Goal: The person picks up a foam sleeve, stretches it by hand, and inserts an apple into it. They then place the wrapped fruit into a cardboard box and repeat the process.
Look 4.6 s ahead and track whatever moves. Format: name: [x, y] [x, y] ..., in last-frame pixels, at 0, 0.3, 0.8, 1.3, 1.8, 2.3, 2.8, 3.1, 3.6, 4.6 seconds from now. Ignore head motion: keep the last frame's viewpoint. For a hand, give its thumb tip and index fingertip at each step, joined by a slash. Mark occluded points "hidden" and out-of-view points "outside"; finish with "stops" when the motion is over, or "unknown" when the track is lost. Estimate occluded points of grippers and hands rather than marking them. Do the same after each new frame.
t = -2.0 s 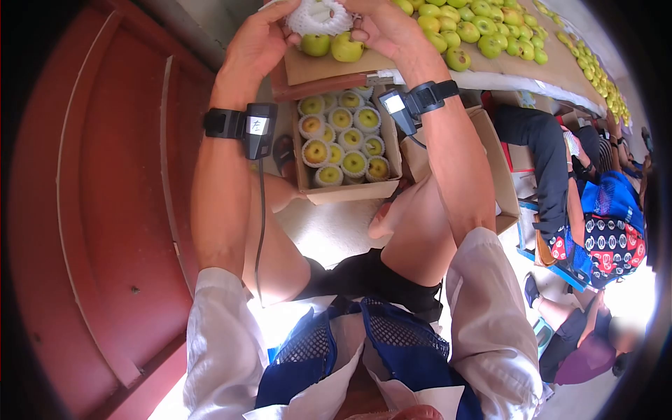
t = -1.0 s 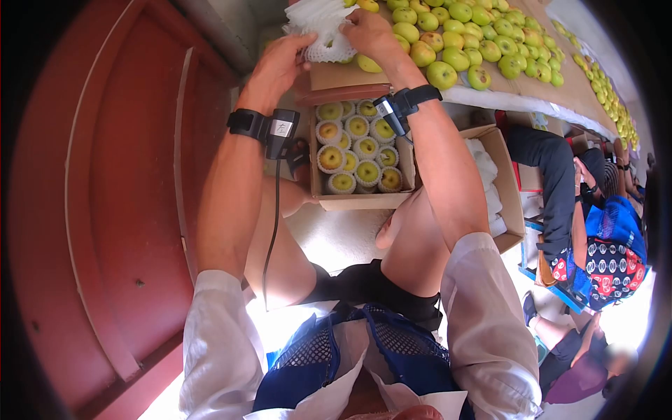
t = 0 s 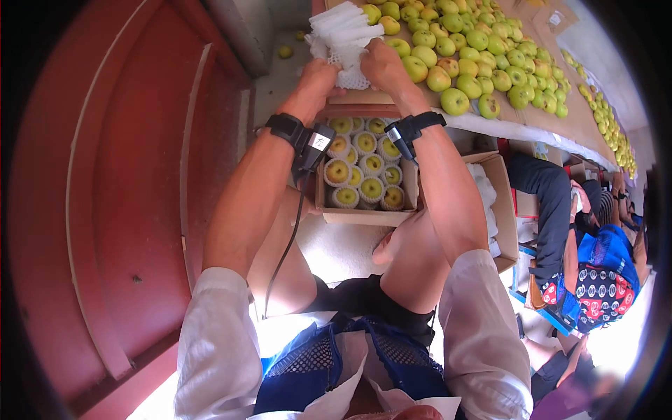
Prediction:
white foam net sleeve: [351, 71] [336, 80] [333, 84] [334, 85] [334, 76] [377, 46] [392, 42] [397, 39] [392, 43] [360, 48]
yellow-green apple with a blemish: [327, 79] [327, 79] [327, 79] [327, 79] [327, 79] [326, 71] [325, 55] [341, 69] [347, 80] [344, 75]
left hand: [342, 62]/[343, 63] [324, 70]/[323, 76] [315, 71]/[316, 77] [313, 72]/[317, 78] [310, 62]/[319, 71] [334, 75]/[328, 65] [307, 42]/[334, 49] [340, 55]/[347, 69] [351, 66]/[341, 77] [334, 34]/[350, 36]
right hand: [364, 57]/[368, 55] [353, 64]/[358, 59] [349, 67]/[353, 67] [351, 68]/[355, 69] [351, 56]/[358, 54] [391, 32]/[392, 33] [409, 30]/[405, 30] [414, 30]/[410, 31] [407, 32]/[404, 32] [376, 32]/[374, 31]

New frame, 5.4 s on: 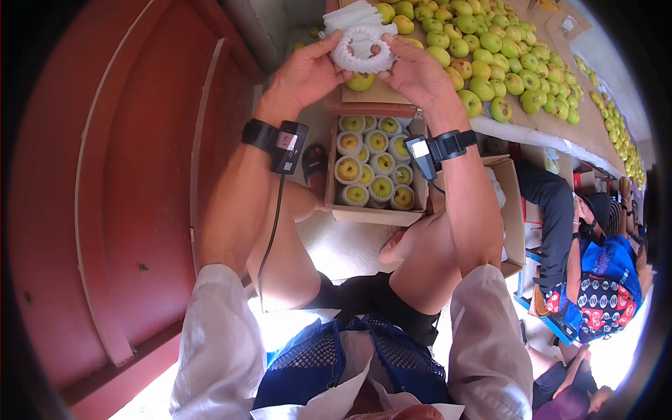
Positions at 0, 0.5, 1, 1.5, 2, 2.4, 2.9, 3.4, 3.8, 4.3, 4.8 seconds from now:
white foam net sleeve: [363, 49] [358, 69] [355, 74] [353, 73] [360, 67] [367, 60] [369, 56] [370, 52] [380, 52] [382, 48] [374, 57]
yellow-green apple with a blemish: [360, 80] [360, 80] [360, 80] [350, 68] [356, 57] [363, 46] [361, 41] [363, 38] [379, 39] [393, 36] [383, 50]
left hand: [333, 35]/[349, 30] [341, 52]/[350, 55] [342, 53]/[346, 63] [336, 53]/[341, 63] [337, 46]/[347, 55] [340, 40]/[352, 47] [335, 35]/[353, 36] [333, 28]/[347, 36] [343, 31]/[356, 38] [342, 17]/[357, 25] [343, 20]/[358, 29]
right hand: [391, 38]/[379, 34] [369, 58]/[380, 52] [370, 62]/[379, 61] [369, 60]/[374, 57] [377, 45]/[377, 43] [388, 35]/[380, 39] [395, 30]/[385, 32] [400, 28]/[388, 29] [411, 30]/[397, 29] [418, 42]/[414, 25] [399, 47]/[399, 44]

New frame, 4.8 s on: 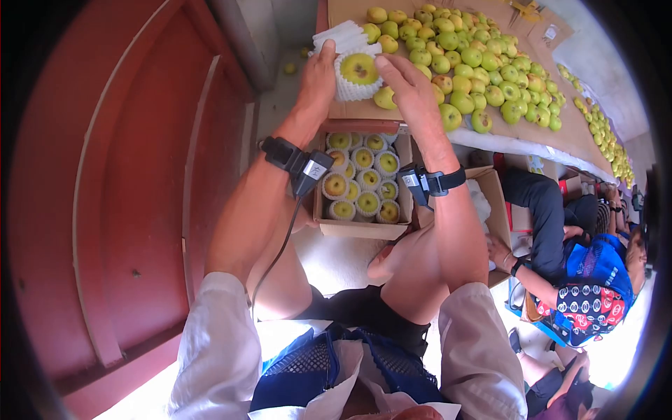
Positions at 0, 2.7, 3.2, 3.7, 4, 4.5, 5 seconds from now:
white foam net sleeve: [357, 76] hidden hidden hidden [330, 209] [336, 209] [336, 209]
yellow-green apple with a blemish: [359, 69] hidden hidden hidden [330, 208] [336, 208] [336, 208]

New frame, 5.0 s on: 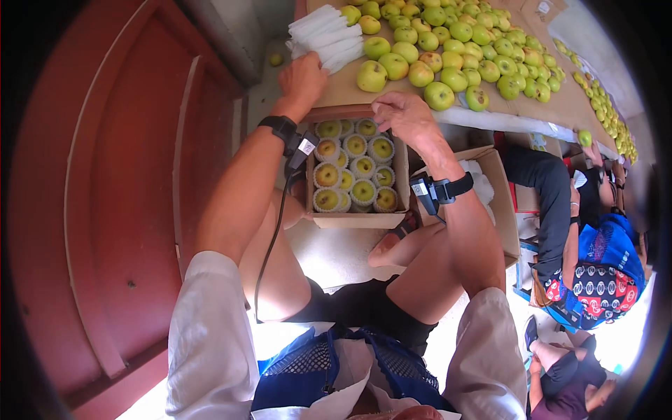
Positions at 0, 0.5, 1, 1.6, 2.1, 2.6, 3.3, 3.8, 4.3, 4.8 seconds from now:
white foam net sleeve: [342, 58] [342, 58] [348, 59] [345, 42] [383, 60] [363, 66] [356, 78] [356, 72] [351, 77] [360, 89]
left hand: [330, 71]/[318, 67] [332, 67]/[327, 64] [332, 71]/[325, 69] [315, 47]/[324, 48] [349, 60]/[354, 63] [343, 68]/[349, 66] [348, 85]/[359, 65] [341, 69]/[349, 59] [341, 67]/[342, 62] [359, 77]/[361, 73]
right hand: [376, 106]/[375, 107] [375, 106]/[374, 106] [366, 107]/[366, 108] [364, 90]/[362, 90] [387, 63]/[385, 66] [383, 70]/[380, 70] [381, 85]/[376, 63] [379, 87]/[376, 71] [385, 76]/[394, 61] [378, 88]/[388, 77]

